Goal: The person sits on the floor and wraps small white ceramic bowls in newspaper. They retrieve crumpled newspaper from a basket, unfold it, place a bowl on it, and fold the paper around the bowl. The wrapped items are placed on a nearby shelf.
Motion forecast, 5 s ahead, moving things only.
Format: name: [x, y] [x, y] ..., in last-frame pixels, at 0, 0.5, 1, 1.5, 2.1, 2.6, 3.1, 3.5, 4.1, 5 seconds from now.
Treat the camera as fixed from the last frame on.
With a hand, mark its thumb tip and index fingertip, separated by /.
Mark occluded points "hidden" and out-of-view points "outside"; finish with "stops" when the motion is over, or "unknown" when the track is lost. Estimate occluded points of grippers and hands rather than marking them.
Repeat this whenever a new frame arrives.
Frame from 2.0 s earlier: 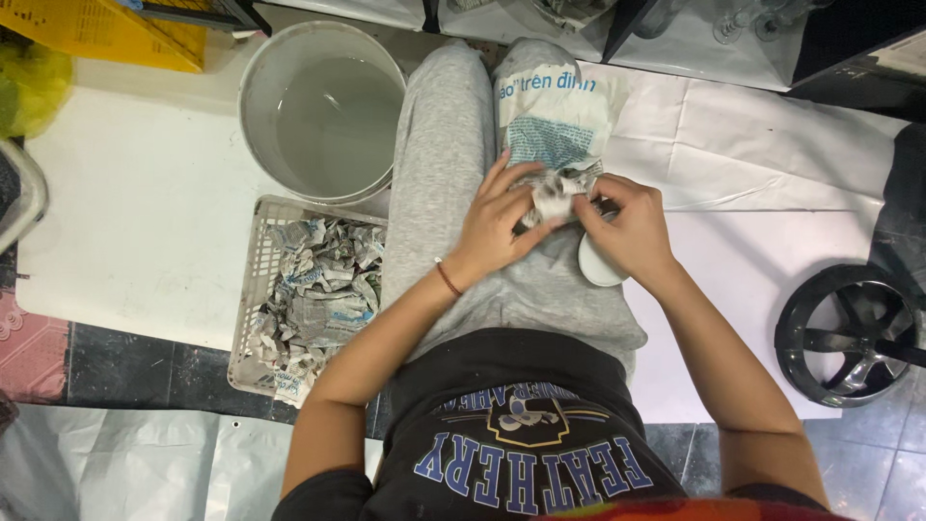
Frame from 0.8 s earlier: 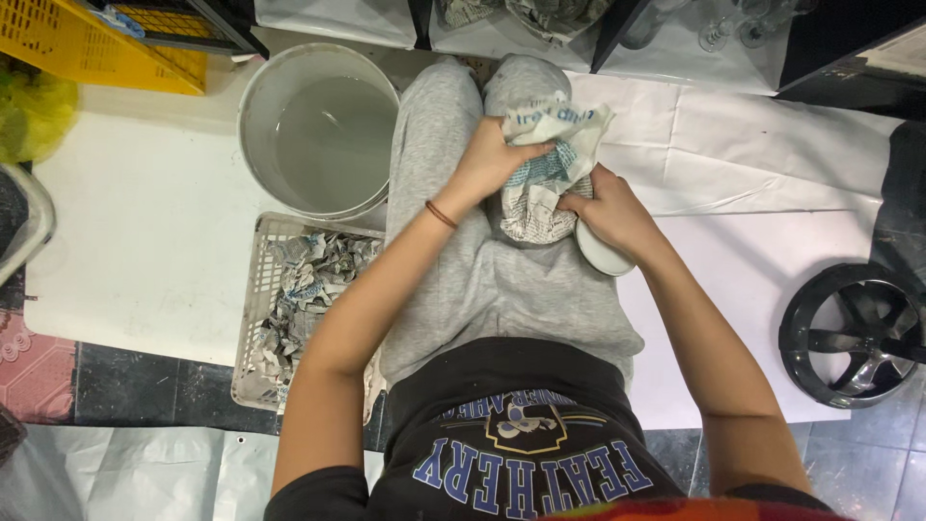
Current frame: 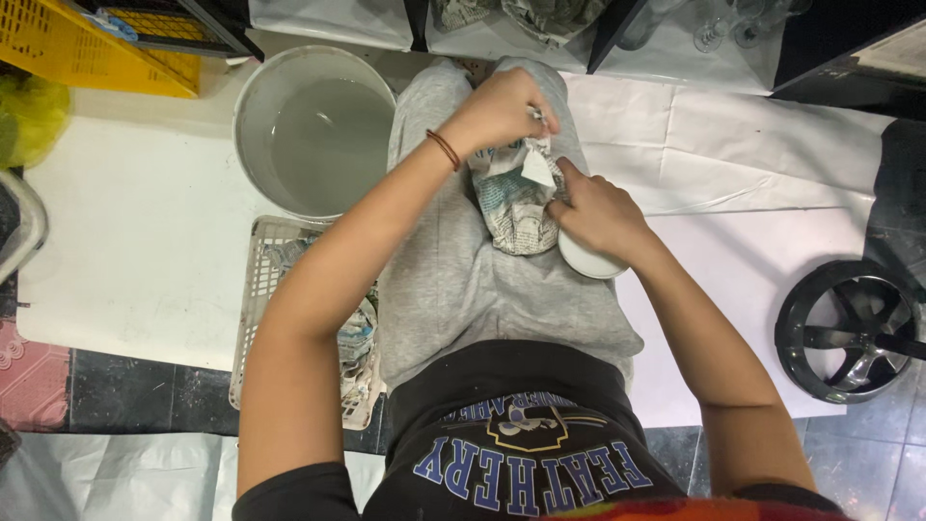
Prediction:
newspaper-wrapped bowl bundle: [518, 195] [533, 177] [535, 176] [540, 185] [537, 185] [538, 188] [539, 183] [538, 184] [538, 192] [535, 191]
small white ceramic dish: [590, 250] [603, 234] [601, 228] [594, 234] [591, 235] [595, 235] [593, 237] [589, 233] hidden hidden
left hand: [556, 134]/[557, 125] [562, 193]/[557, 166] [557, 226]/[560, 185] [525, 186]/[504, 134] [530, 177]/[508, 153] [523, 188]/[524, 149] [526, 181]/[523, 146] [539, 174]/[535, 142] [527, 213]/[538, 141] [533, 161]/[532, 152]
right hand: [556, 209]/[565, 159] [571, 188]/[572, 167] [559, 163]/[561, 161] [556, 166]/[558, 151] [555, 165]/[557, 149] [540, 192]/[565, 164] [542, 188]/[568, 162] [556, 188]/[565, 172] [579, 168]/[550, 140] [555, 183]/[555, 175]

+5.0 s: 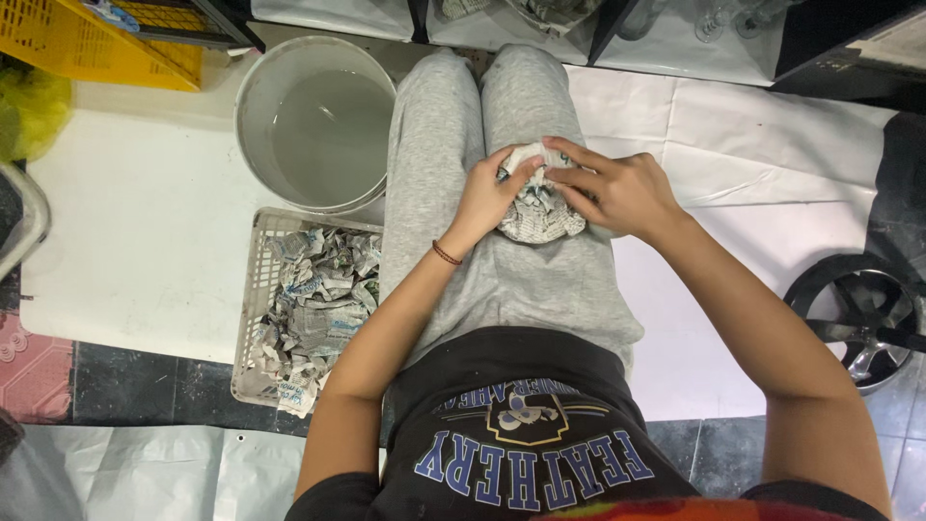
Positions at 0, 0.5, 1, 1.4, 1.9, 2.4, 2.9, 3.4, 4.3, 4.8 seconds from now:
newspaper-wrapped bowl bundle: [540, 195] [543, 200] [545, 202] [545, 200] [540, 199] [545, 202] [549, 197] [554, 205] [566, 31] outside
small white ceramic dish: hidden [613, 224] [611, 248] [595, 248] [599, 260] [603, 272] [580, 259] [623, 234] [614, 103] [592, 47]
left hand: [538, 165]/[537, 156] [545, 179]/[538, 159] [541, 180]/[527, 164] [540, 176]/[533, 159] [535, 173]/[535, 153] [540, 181]/[536, 153] [551, 210]/[536, 161] [557, 210]/[552, 166] [556, 24]/outside outside
right hand: [560, 187]/[560, 179] [554, 178]/[574, 177] [559, 191]/[581, 177] [568, 178]/[592, 172] [558, 212]/[567, 199] [578, 219]/[582, 213] [555, 198]/[570, 190] [565, 191]/[567, 172] [600, 25]/[606, 31] outside

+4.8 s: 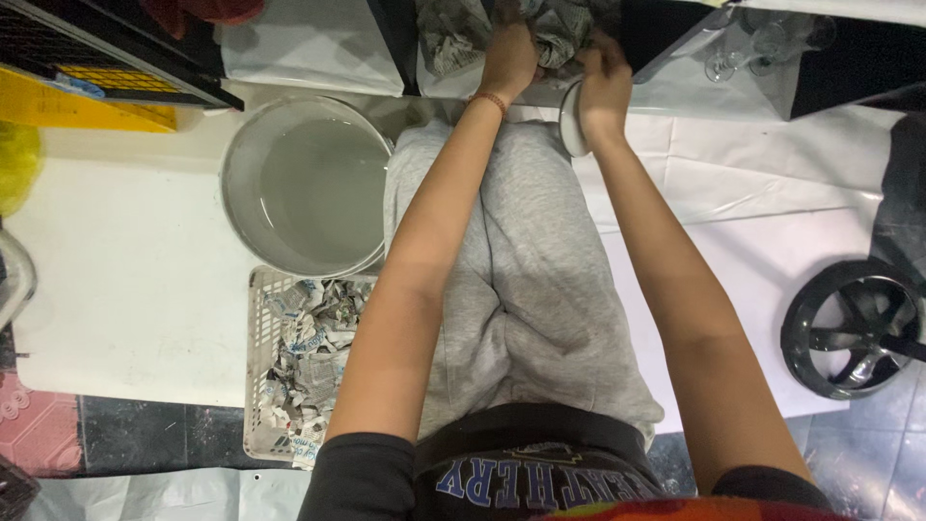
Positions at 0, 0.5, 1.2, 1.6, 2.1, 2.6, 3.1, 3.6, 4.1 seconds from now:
newspaper-wrapped bowl bundle: [557, 35] [568, 35] [565, 73] stops
small white ceramic dish: [577, 120] [567, 131] [503, 219] [428, 332] [333, 440] [298, 451] [321, 466] outside outside
crumpled newspaper sheet: hidden hidden hidden hidden hidden [306, 438] [275, 484] outside [277, 519]
left hand: [532, 40]/[530, 35] [545, 45]/[518, 14] [498, 199]/[489, 161] [412, 299]/[412, 273] [366, 409]/[364, 392] [315, 430]/[283, 432] [247, 504]/[251, 483] outside outside/[259, 502]
right hand: [595, 49]/[590, 32] [567, 68]/[571, 52] [485, 168]/[483, 160] [419, 331]/[388, 292] [320, 430]/[305, 413] [279, 438]/[273, 430] [300, 458]/[282, 434] [302, 515]/[253, 478] outside/[332, 464]

